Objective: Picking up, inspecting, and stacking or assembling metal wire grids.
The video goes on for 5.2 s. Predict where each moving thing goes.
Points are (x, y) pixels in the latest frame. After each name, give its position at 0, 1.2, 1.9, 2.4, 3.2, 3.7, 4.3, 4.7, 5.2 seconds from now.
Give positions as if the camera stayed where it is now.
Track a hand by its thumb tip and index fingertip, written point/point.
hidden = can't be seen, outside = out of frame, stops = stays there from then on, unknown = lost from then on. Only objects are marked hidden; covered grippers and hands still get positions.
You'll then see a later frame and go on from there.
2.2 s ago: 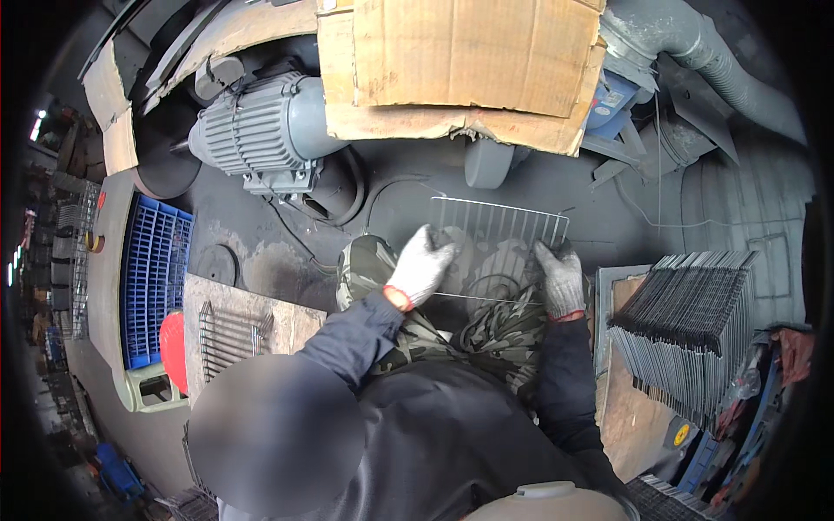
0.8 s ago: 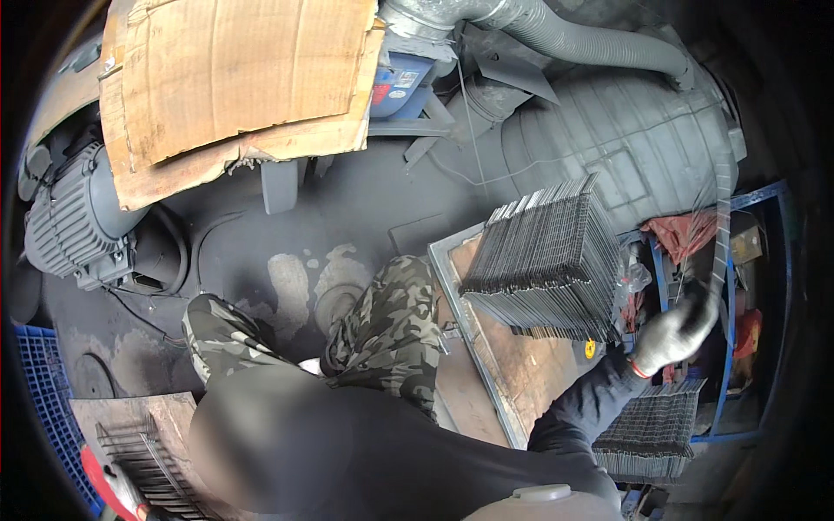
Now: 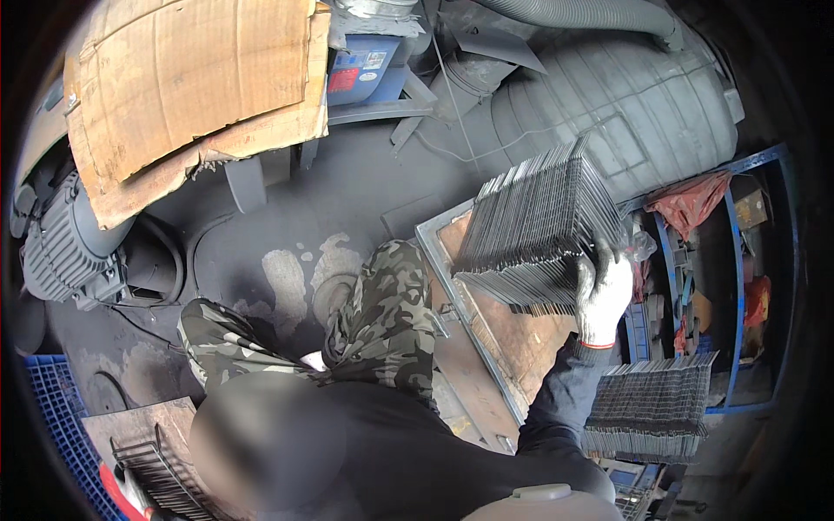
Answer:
metal wire grid: (603, 219) (588, 206) (588, 206) (588, 206) hidden hidden hidden hidden hidden
metal wire grid: (159, 477) (289, 260) (312, 254) (299, 260) (348, 248) (182, 363) (254, 314) (249, 312) (255, 273)
left hand: (116, 470)/(107, 461) (240, 271)/(229, 261) (260, 251)/(253, 250) (242, 253)/(243, 256) (282, 239)/(288, 236) (157, 395)/(150, 389) (198, 359)/(188, 349) (201, 354)/(191, 346) (218, 282)/(215, 282)
right hand: (582, 256)/(599, 232) (330, 243)/(327, 237) (345, 227)/(337, 224) (334, 230)/(329, 236) (395, 218)/(384, 214) (226, 315)/(210, 299) (296, 293)/(294, 273) (292, 289)/(286, 272) (287, 238)/(286, 237)

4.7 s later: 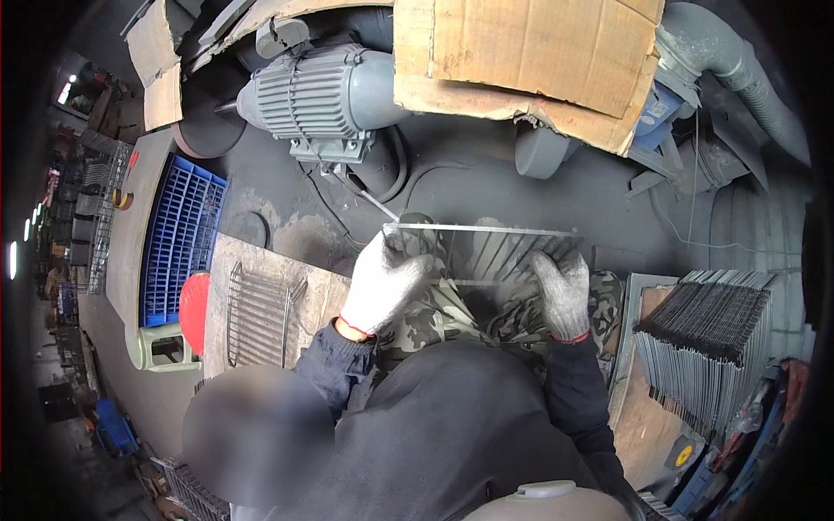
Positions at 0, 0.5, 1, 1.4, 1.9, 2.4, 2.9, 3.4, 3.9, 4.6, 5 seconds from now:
metal wire grid: (480, 254) (495, 227) (547, 237) (497, 222) (540, 202) (495, 194) (524, 207) (480, 248) (464, 236) (508, 256) (540, 240)
left hand: (429, 259)/(422, 247) (463, 214)/(457, 213) (518, 215)/(518, 209) (451, 198)/(456, 205) (490, 179)/(500, 185) (441, 176)/(453, 181) (468, 188)/(479, 196) (424, 233)/(435, 231) (431, 272)/(469, 280) (475, 245)/(459, 203) (504, 224)/(497, 220)
right hand: (533, 259)/(538, 243) (537, 217)/(535, 215) (594, 232)/(590, 235) (559, 220)/(547, 217) (604, 204)/(593, 198) (559, 192)/(545, 188) (595, 209)/(581, 199) (557, 234)/(537, 224) (446, 352)/(468, 269) (560, 275)/(556, 255) (580, 244)/(583, 229)

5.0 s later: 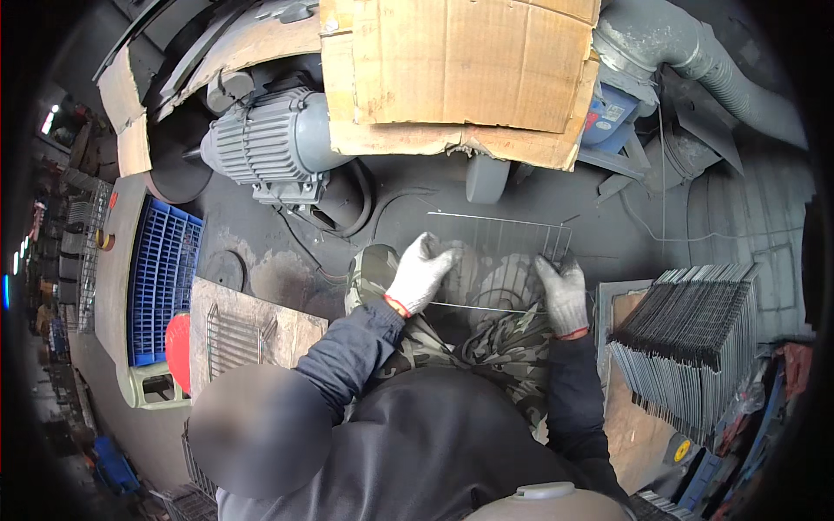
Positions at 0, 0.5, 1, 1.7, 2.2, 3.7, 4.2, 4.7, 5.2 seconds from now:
metal wire grid: (496, 263) (471, 250) (456, 254) (486, 255) (468, 253) (549, 255) (370, 277) (438, 266) (501, 262)
left hand: (458, 251)/(451, 247) (436, 235)/(429, 238) (419, 240)/(414, 243) (450, 239)/(447, 237) (433, 231)/(428, 231) (482, 240)/(486, 242) (316, 275)/(322, 262) (380, 274)/(373, 258) (471, 242)/(464, 237)
right hand: (538, 262)/(542, 247) (514, 240)/(515, 229) (499, 234)/(498, 233) (531, 246)/(533, 236) (512, 245)/(511, 237) (605, 250)/(596, 242) (431, 260)/(419, 245) (497, 270)/(496, 254) (546, 257)/(541, 258)

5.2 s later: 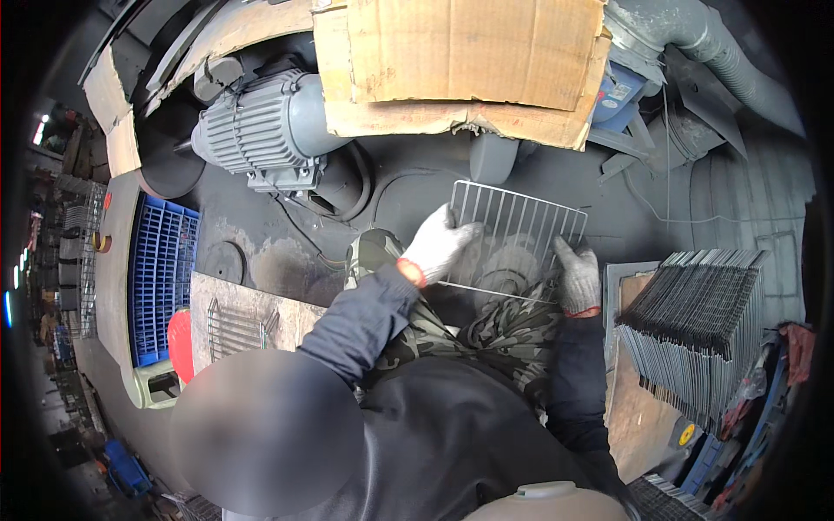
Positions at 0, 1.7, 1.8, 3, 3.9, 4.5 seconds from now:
metal wire grid: (509, 244) (752, 331) (752, 331) (750, 316) stops
metal wire grid: (242, 332) (222, 347) (220, 345) (513, 237) (514, 243) (503, 242)
left hand: (480, 223)/(472, 218) (181, 361)/(198, 359) (180, 362)/(197, 358) (477, 215)/(470, 216) (477, 213)/(469, 213) (465, 213)/(459, 213)
right hand: (556, 238)/(551, 240) (732, 374)/(750, 357) (729, 373)/(748, 357) (553, 219)/(550, 217) (556, 227)/(554, 215) (545, 216)/(542, 215)

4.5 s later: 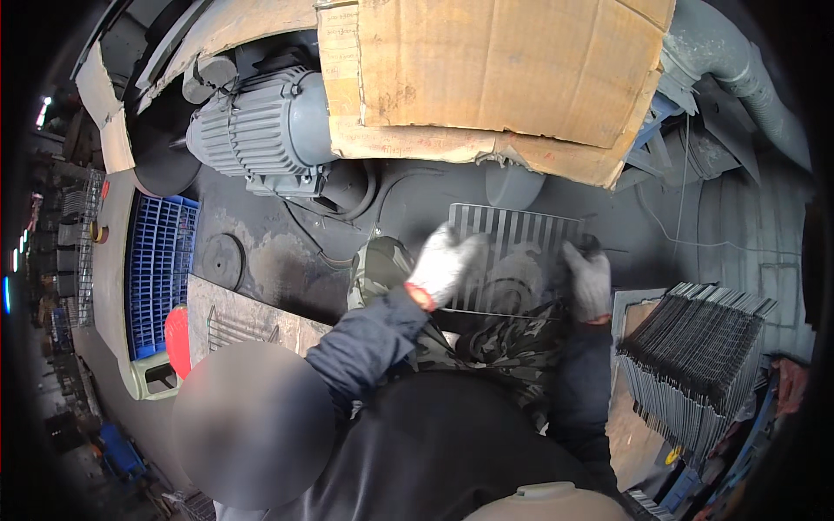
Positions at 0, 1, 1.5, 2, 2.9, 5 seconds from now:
metal wire grid: (511, 262) (541, 274) (375, 271) (520, 235) (462, 259) (586, 262)
left hand: (476, 237)/(469, 234) (499, 235)/(503, 240) (319, 246)/(320, 239) (441, 292)/(382, 238) (442, 232)/(438, 225) (206, 329)/(190, 314)
right hand: (558, 244)/(555, 241) (590, 282)/(584, 267) (457, 275)/(472, 241) (539, 304)/(553, 285) (518, 251)/(523, 240) (662, 347)/(686, 330)

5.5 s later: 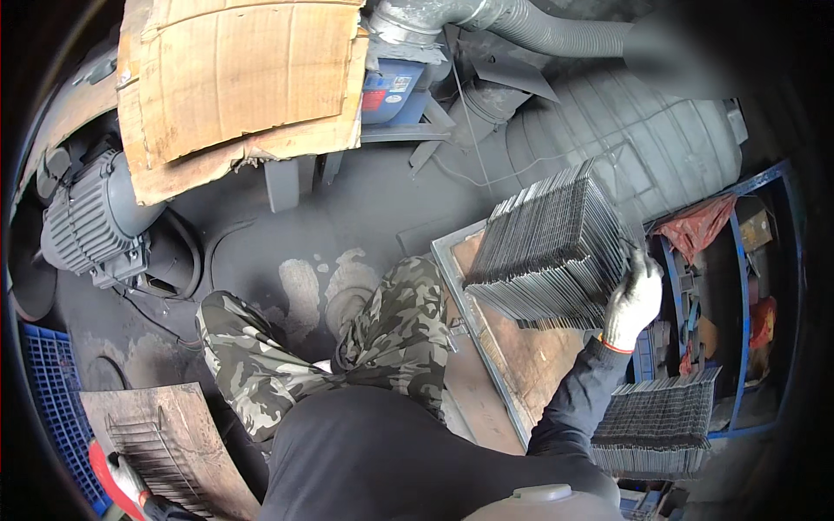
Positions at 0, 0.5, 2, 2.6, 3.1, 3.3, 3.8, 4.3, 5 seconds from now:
metal wire grid: (618, 228) (612, 228) (584, 201) (584, 201) hidden hidden hidden hidden hidden
metal wire grid: (154, 461) (142, 454) (330, 271) (298, 282) (356, 264) (257, 284) (291, 273) (321, 221) (354, 265)
right hand: (635, 272)/(638, 245) (600, 272)/(607, 252) (361, 228)/(356, 221) (326, 235)/(325, 238) (383, 221)/(373, 221) (287, 236)/(282, 237) (319, 228)/(323, 195) (352, 257)/(341, 246) (388, 238)/(387, 230)

